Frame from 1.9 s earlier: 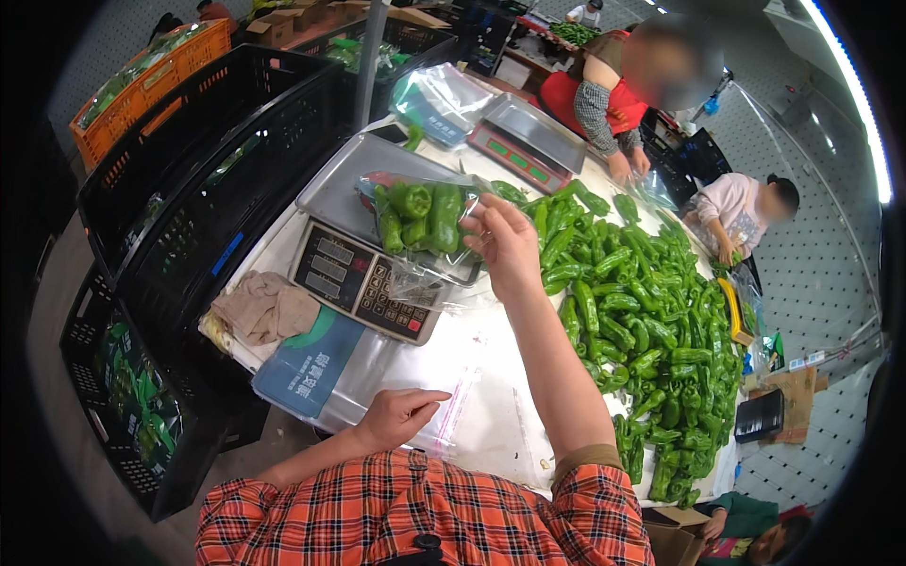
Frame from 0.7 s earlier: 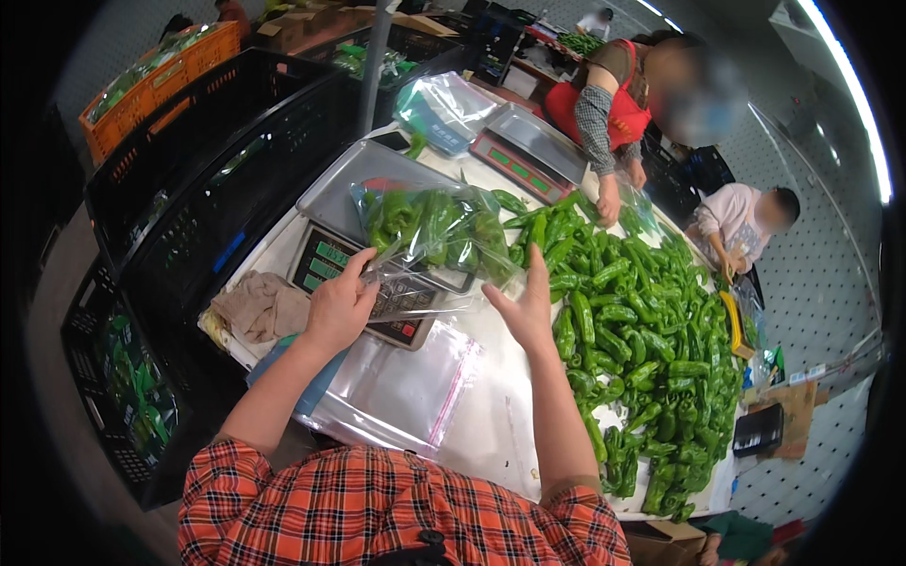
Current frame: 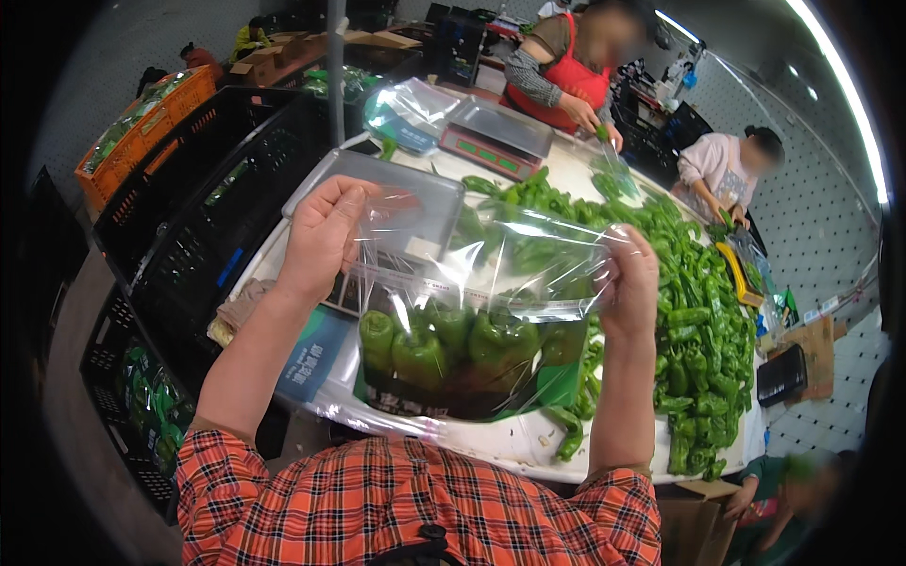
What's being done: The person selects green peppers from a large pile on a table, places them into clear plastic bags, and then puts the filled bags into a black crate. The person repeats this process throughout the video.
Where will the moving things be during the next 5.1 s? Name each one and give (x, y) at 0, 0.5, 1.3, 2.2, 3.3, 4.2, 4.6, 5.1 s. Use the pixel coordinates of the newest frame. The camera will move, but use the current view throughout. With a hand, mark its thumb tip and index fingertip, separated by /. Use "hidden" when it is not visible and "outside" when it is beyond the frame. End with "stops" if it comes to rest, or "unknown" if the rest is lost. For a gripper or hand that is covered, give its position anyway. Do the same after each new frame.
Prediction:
plastic bag filled with green peppers: (467, 328) (471, 382) (429, 419) (431, 412) (462, 389) (470, 364) (445, 364) (327, 385)
left hand: (354, 185)/(371, 192) (381, 395)/(385, 398) (369, 426)/(384, 404) (334, 402)/(351, 375) (411, 376)/(397, 364) (403, 391)/(397, 340) (383, 394)/(369, 329) (281, 431)/(264, 323)
right hand: (614, 230)/(611, 237) (533, 424)/(536, 428) (366, 455)/(369, 451) (546, 513)/(571, 503) (497, 428)/(497, 426) (507, 411)/(503, 387) (479, 408)/(472, 383) (413, 444)/(406, 382)

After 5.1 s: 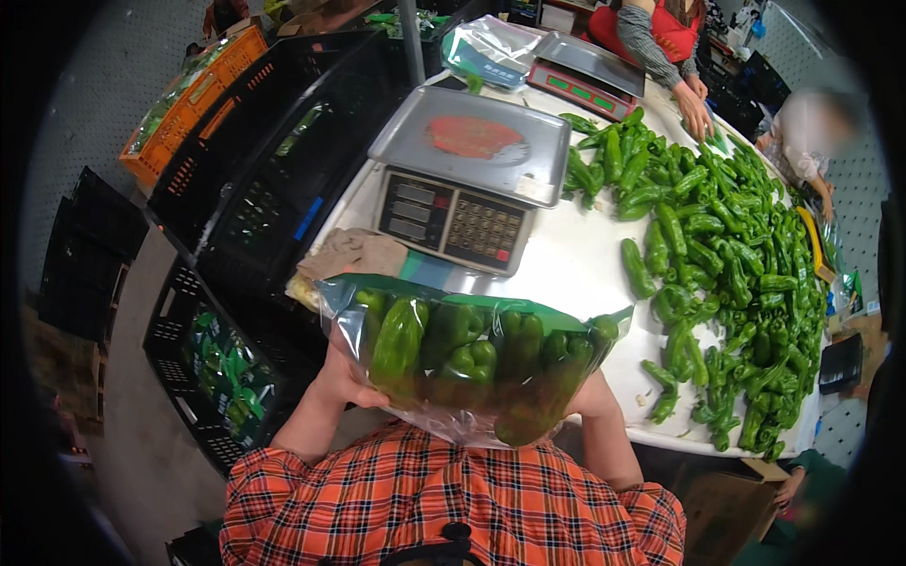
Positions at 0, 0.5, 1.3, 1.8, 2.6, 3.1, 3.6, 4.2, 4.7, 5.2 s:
plastic bag filled with green peppers: (467, 359) (322, 342) (216, 373) (176, 353) (208, 309) (165, 306) hidden hidden hidden hidden
clear plastic bag with teal band: (439, 276) hidden hidden hidden hidden hidden (455, 329) (483, 314) (579, 300) (626, 294)
left hand: (388, 406)/(363, 281) (256, 359)/(266, 279) (231, 417)/(201, 368) (178, 383)/(185, 366) (234, 314)/(247, 312) (254, 334)/(257, 330) (514, 351)/(512, 316) (501, 302)/(500, 304) (576, 336)/(577, 337) (612, 322)/(616, 321)
right hand: (536, 412)/(528, 341) (446, 340)/(423, 329) (342, 324)/(325, 353) (332, 333)/(337, 356) (476, 364)/(470, 373) (546, 420)/(550, 421) (633, 427)/(631, 432) (618, 378)/(616, 370) (631, 341)/(619, 337) (662, 359)/(689, 346)

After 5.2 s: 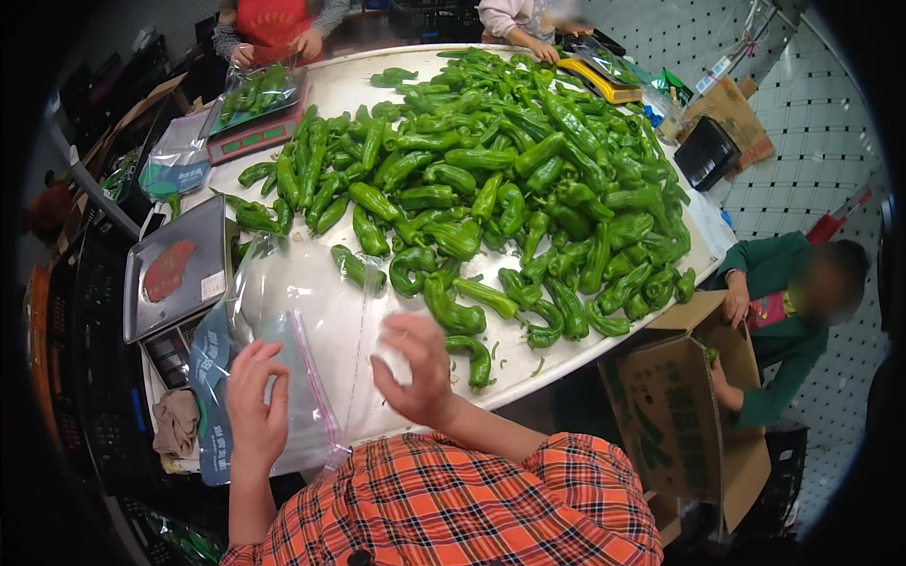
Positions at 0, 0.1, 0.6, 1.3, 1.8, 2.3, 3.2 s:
clear plastic bag with teal band: (283, 340) (286, 333) (299, 349) (302, 320) (304, 336) (300, 347) (289, 327)
slender light green pepper: (486, 297) (486, 297) (486, 297) (486, 297) (483, 283) (500, 296) (310, 337)
left hand: (279, 379)/(279, 375) (306, 382)/(307, 379) (353, 400)/(351, 388) (236, 361)/(229, 349) (268, 396)/(256, 372) (285, 394)/(267, 376) (343, 398)/(338, 368)
right hand: (367, 367)/(372, 343) (339, 393)/(322, 384) (284, 369)/(275, 320) (341, 433)/(317, 414) (493, 305)/(495, 278) (500, 303)/(498, 287) (308, 349)/(312, 321)

